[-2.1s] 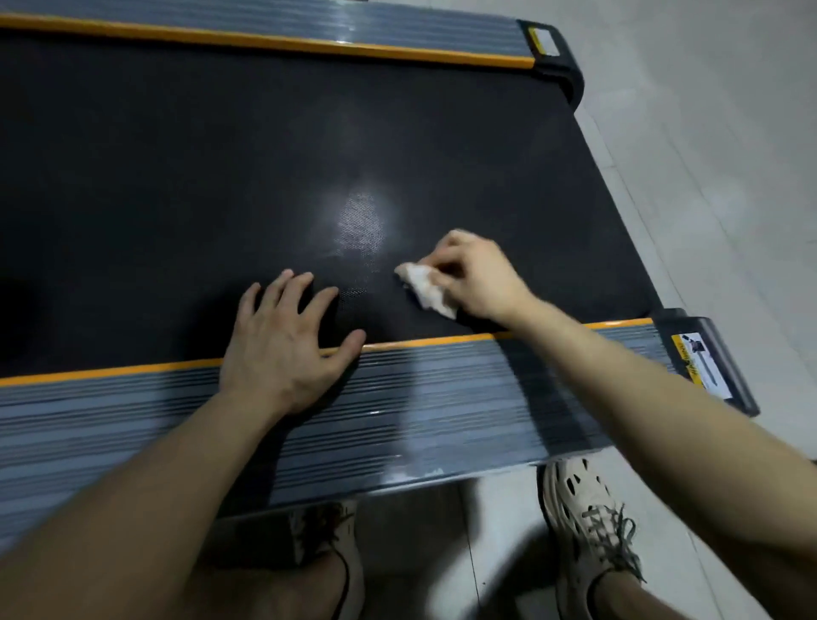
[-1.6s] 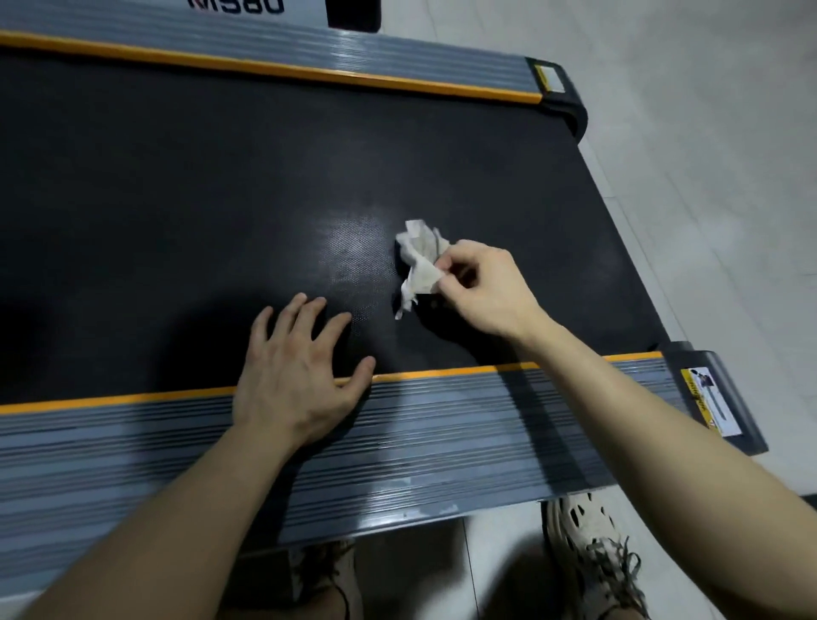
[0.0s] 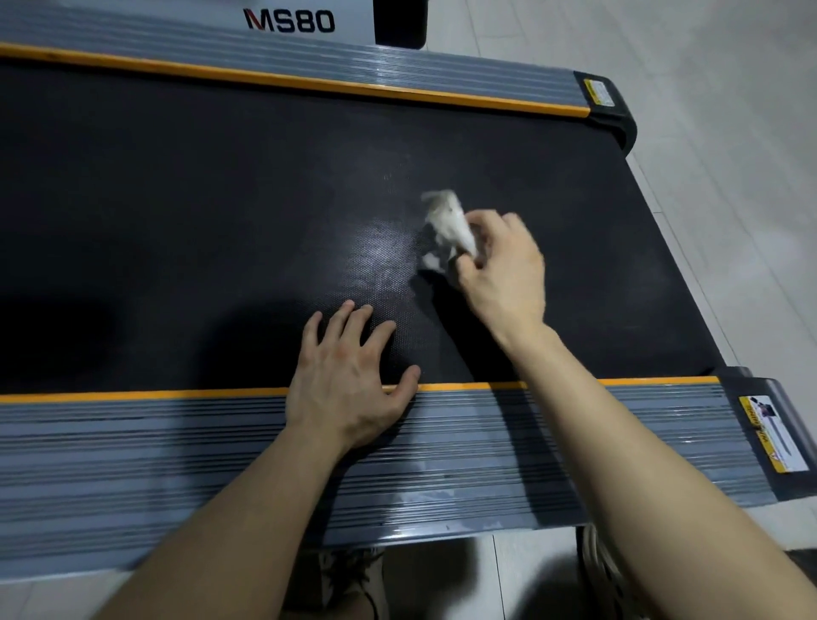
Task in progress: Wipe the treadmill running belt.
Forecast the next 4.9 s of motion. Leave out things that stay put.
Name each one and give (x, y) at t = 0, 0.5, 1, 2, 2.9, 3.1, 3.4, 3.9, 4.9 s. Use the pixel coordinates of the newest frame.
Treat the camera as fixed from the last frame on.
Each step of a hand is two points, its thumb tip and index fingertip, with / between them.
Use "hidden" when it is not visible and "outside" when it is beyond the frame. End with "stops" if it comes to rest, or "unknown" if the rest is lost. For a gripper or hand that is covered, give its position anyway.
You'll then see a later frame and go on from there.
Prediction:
white cleaning wipe: (447, 230) (454, 298) (426, 285) (438, 312) (399, 326) (507, 270) (324, 325) (262, 337) (257, 341)
left hand: (415, 363)/(388, 322) (415, 363)/(388, 322) (414, 365)/(385, 325) (414, 365)/(384, 326) (394, 374)/(374, 322) (283, 397)/(281, 336) (243, 393)/(233, 339) stops
right hand: (467, 259)/(464, 232) (494, 278)/(477, 249) (440, 316)/(418, 299) (459, 339)/(436, 321) (425, 340)/(399, 327) (488, 303)/(494, 287) (346, 332)/(329, 324) (300, 340)/(271, 302) (282, 371)/(259, 371)

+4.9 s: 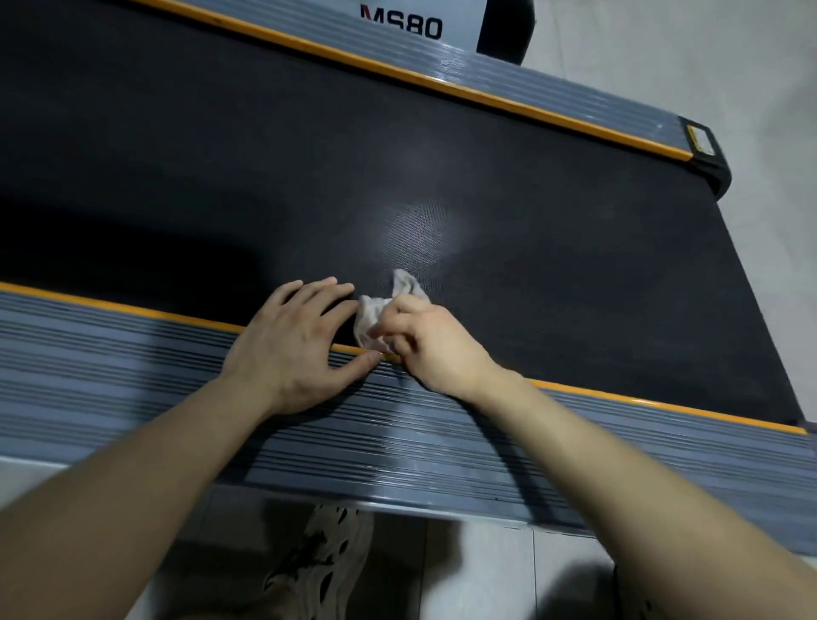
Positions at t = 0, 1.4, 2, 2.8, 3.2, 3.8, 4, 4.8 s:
white cleaning wipe: (386, 311) (338, 292) (418, 224) (364, 251) (236, 287) (247, 227) (192, 256) (68, 267)
left hand: (378, 349)/(357, 303) (253, 316)/(231, 285) (254, 316)/(231, 284) (254, 317)/(228, 286) (182, 318)/(171, 273) (98, 301)/(82, 274) (100, 301)/(82, 275) outside
right hand: (403, 342)/(380, 339) (364, 303)/(347, 285) (438, 236)/(436, 240) (395, 257)/(381, 255) (245, 298)/(242, 282) (271, 240)/(263, 230) (217, 269)/(199, 260) (103, 257)/(71, 252)

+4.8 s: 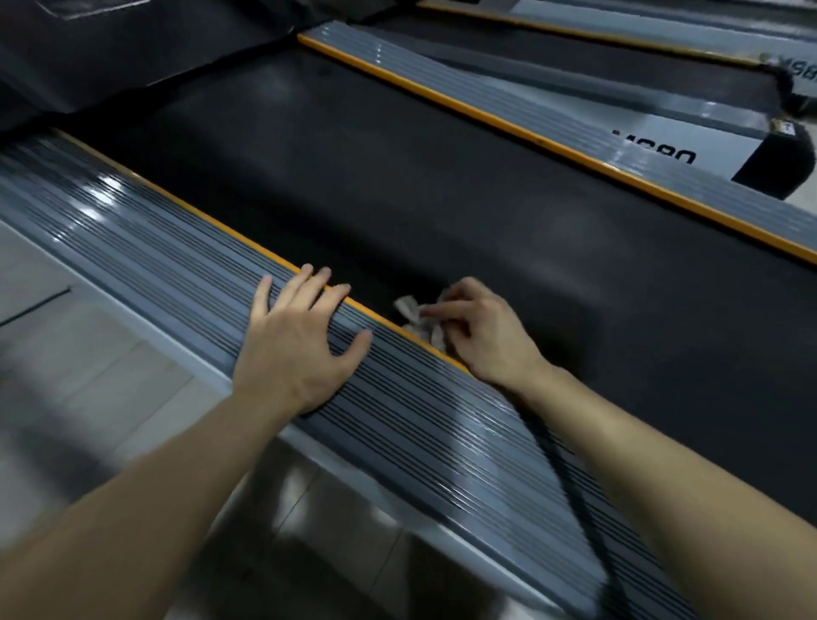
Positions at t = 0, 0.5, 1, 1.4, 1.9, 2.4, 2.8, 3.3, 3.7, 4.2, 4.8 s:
white cleaning wipe: (423, 322) (432, 303) (399, 282) (443, 313) (396, 294) (457, 323) (456, 322) (293, 234) (297, 244) (189, 191) (429, 295)
left hand: (367, 322)/(343, 279) (357, 319)/(324, 276) (357, 318)/(326, 275) (356, 318)/(335, 274) (353, 320)/(333, 280) (358, 318)/(339, 279) (356, 318)/(334, 279) (211, 242)/(184, 215) (205, 243)/(176, 224) (181, 226)/(148, 198) (195, 226)/(180, 213)
right hand: (452, 322)/(428, 310) (471, 341)/(438, 319) (416, 301)/(400, 278) (464, 340)/(439, 324) (417, 314)/(397, 316) (467, 346)/(451, 347) (468, 342)/(446, 336) (305, 256)/(304, 259) (303, 263)/(305, 272) (208, 185)/(193, 184) (452, 306)/(428, 308)

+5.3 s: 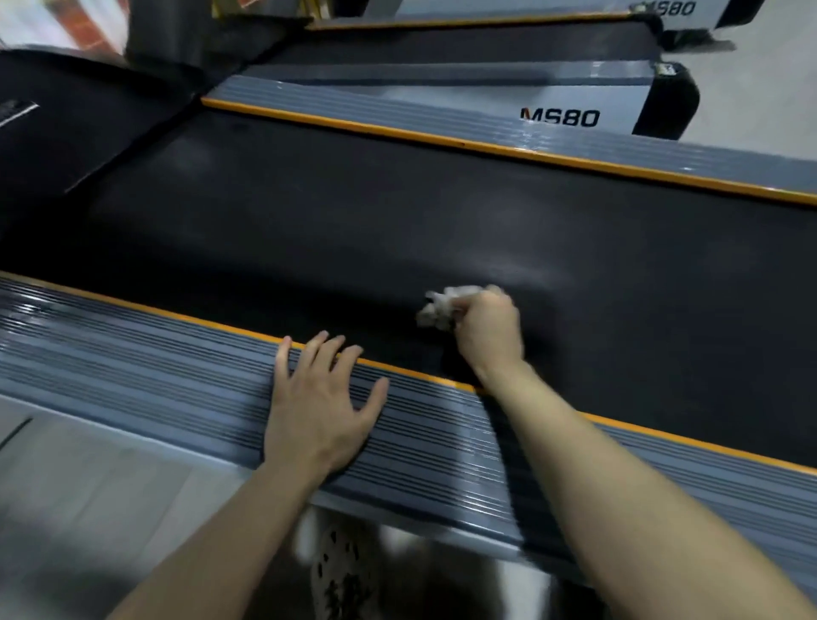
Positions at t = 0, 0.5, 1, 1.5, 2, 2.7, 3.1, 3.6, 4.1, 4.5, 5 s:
white cleaning wipe: (447, 306) (614, 342) (425, 330) (298, 307) (98, 264) (99, 260) (282, 292) (242, 247) (278, 242) (524, 266) (356, 248)
left hand: (379, 376)/(355, 352) (381, 373)/(356, 351) (384, 374)/(358, 347) (135, 313)/(114, 300) (126, 312)/(67, 297) (121, 312)/(65, 297) (124, 314)/(79, 302) (210, 321)/(162, 298) (204, 317)/(158, 297) (305, 348)/(266, 317) (316, 344)/(277, 320)
right hand: (451, 310)/(444, 308) (628, 357)/(629, 353) (441, 337)/(423, 325) (317, 294)/(306, 301) (109, 260)/(100, 252) (131, 280)/(92, 278) (321, 302)/(279, 302) (233, 269)/(248, 274) (305, 261)/(283, 259) (500, 283)/(507, 275) (337, 260)/(343, 250)

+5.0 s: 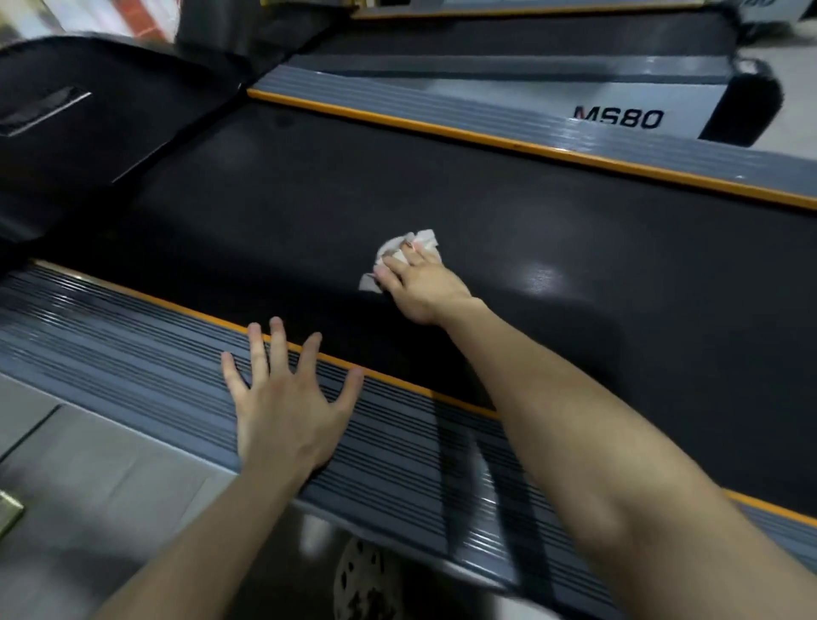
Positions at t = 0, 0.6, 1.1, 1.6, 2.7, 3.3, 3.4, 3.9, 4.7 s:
white cleaning wipe: (400, 256) (720, 393) (529, 281) (794, 349) (773, 367) outside (792, 380) outside outside
left hand: (357, 364)/(315, 331) (563, 442)/(516, 388) (590, 447)/(540, 390) (592, 447)/(540, 393) (578, 445)/(524, 394) outside/(749, 350) outside/(742, 353) outside/(751, 353) outside/(768, 361)
right hand: (380, 268)/(385, 257) (713, 400)/(712, 376) (515, 306)/(516, 274) (758, 351)/(767, 344) (745, 383)/(738, 344) outside (787, 413)/(761, 368) outside outside

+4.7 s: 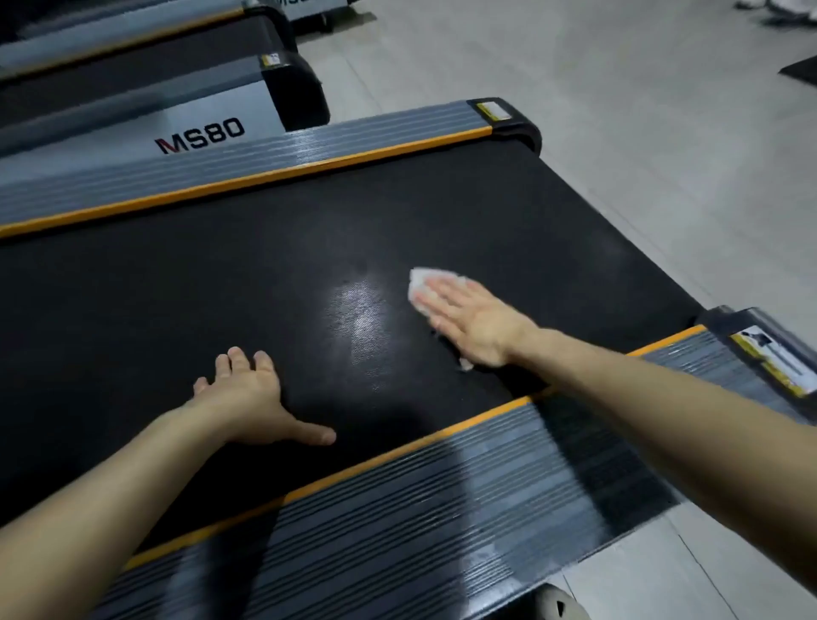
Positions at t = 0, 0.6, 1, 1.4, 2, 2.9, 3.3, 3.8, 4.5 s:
white cleaning wipe: (435, 290) (612, 249) (598, 243) (445, 269) (389, 282) (348, 251) (319, 244) (146, 327) (55, 328)
left hand: (352, 432)/(267, 341) (497, 388)/(430, 282) (501, 384)/(431, 281) (504, 383)/(432, 280) (411, 402)/(352, 305) (137, 481)/(95, 382) (148, 479)/(89, 378) (82, 505)/(29, 414) outside
right hand: (434, 319)/(421, 287) (598, 253)/(610, 237) (580, 253)/(583, 233) (452, 297)/(432, 275) (394, 305)/(376, 281) (319, 269)/(337, 248) (294, 260)/(312, 247) (161, 354)/(143, 333) (28, 364)/(55, 333)

